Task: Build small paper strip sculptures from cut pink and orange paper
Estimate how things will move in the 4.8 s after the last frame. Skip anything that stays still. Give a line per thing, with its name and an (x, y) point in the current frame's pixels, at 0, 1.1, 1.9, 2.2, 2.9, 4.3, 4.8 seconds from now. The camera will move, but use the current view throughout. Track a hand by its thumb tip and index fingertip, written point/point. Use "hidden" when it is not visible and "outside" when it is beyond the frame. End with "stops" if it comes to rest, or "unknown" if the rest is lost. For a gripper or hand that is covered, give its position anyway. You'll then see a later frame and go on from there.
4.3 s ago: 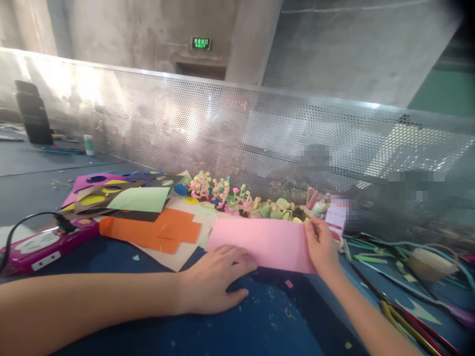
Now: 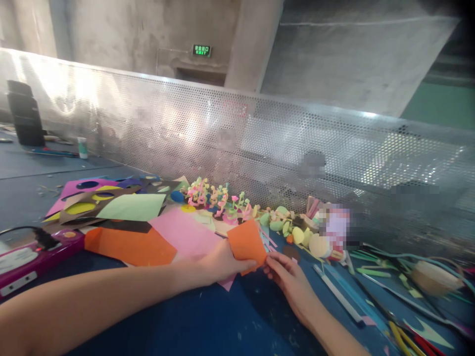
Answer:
left hand: (255, 263)/(255, 257) (255, 263)/(254, 263) (252, 260)/(251, 268) (255, 262)/(254, 266) (257, 265)/(258, 265) (253, 256)/(254, 255) (250, 249)/(249, 249)
right hand: (267, 257)/(263, 257) (265, 258)/(263, 261) (265, 258)/(264, 262) (264, 259)/(265, 267) (264, 260)/(272, 271) (260, 265)/(263, 265) (265, 259)/(261, 259)

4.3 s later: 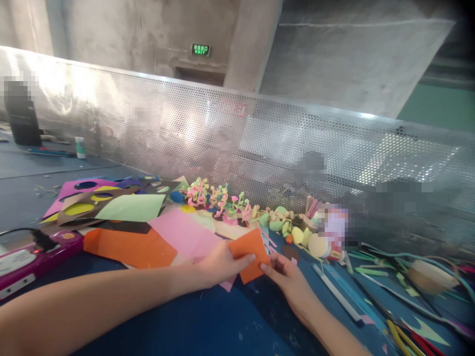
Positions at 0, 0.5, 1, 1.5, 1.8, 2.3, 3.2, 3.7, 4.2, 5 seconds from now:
small orange paper square: (250, 255) (248, 250) (248, 251) (248, 254) (249, 254) (252, 253) (234, 295) (240, 293) (243, 296) (245, 294)
left hand: (253, 257)/(254, 255) (250, 250)/(249, 250) (252, 251)/(252, 248) (255, 254)/(254, 250) (254, 254)/(254, 250) (255, 255)/(253, 258) (253, 280)/(252, 280) (252, 271)/(251, 272) stops
right hand: (261, 265)/(263, 266) (265, 260)/(261, 259) (266, 259)/(260, 262) (266, 258)/(263, 264) (267, 256)/(266, 264) (267, 257)/(270, 265) (248, 286)/(257, 285) (253, 273)/(254, 280) (253, 270)/(254, 279) (256, 271)/(255, 279)

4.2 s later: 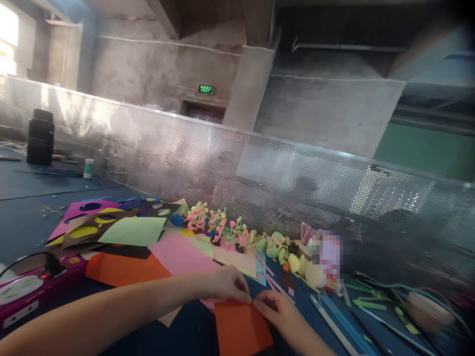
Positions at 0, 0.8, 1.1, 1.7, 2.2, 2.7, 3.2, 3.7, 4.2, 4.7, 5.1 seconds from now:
right hand: (251, 298)/(252, 308) (254, 299)/(253, 309) (252, 302)/(254, 310) (251, 303)/(253, 307) (252, 298)/(251, 308) (254, 296)/(254, 309) (254, 303)/(251, 308) (257, 297)/(258, 312) (255, 303)/(257, 315) stops

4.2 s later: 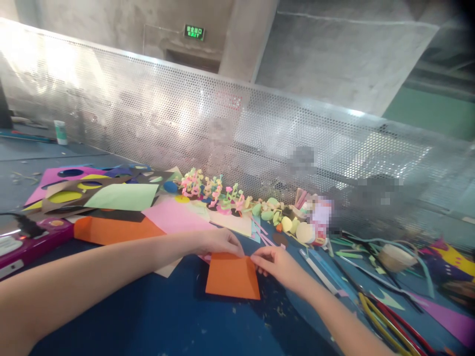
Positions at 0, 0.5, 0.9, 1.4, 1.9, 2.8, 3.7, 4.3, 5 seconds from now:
left hand: (245, 256)/(245, 263) (244, 255)/(244, 262) (245, 256)/(244, 262) (250, 253)/(240, 263) (250, 246)/(242, 258) (250, 243)/(245, 258) (256, 250)/(252, 253) (254, 251)/(251, 256) (252, 253)/(248, 256)
right hand: (250, 257)/(251, 266) (249, 261)/(249, 265) (250, 258)/(250, 265) (249, 263)/(253, 267) (252, 258)/(252, 264) (250, 263)/(262, 263) (252, 256)/(257, 256) (254, 254)/(252, 258) (251, 254)/(252, 258)

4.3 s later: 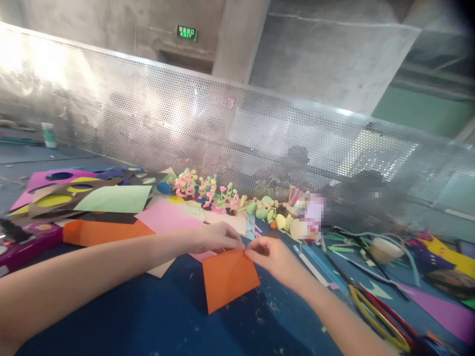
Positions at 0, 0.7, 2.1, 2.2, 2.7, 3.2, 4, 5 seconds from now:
left hand: (247, 249)/(244, 254) (245, 251)/(241, 254) (242, 256)/(239, 253) (242, 255)/(239, 254) (241, 255)/(240, 253) stops

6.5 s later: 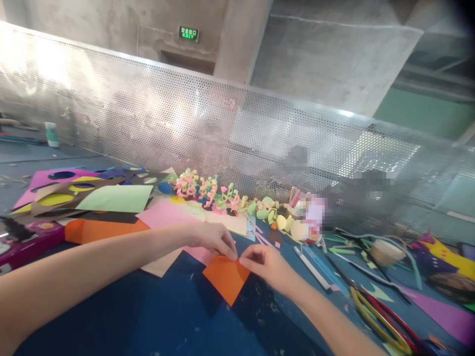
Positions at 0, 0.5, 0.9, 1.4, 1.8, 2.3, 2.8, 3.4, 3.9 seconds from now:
small orange paper square: (227, 277) (227, 276) (226, 277) (226, 272) (226, 272) (227, 270) stops

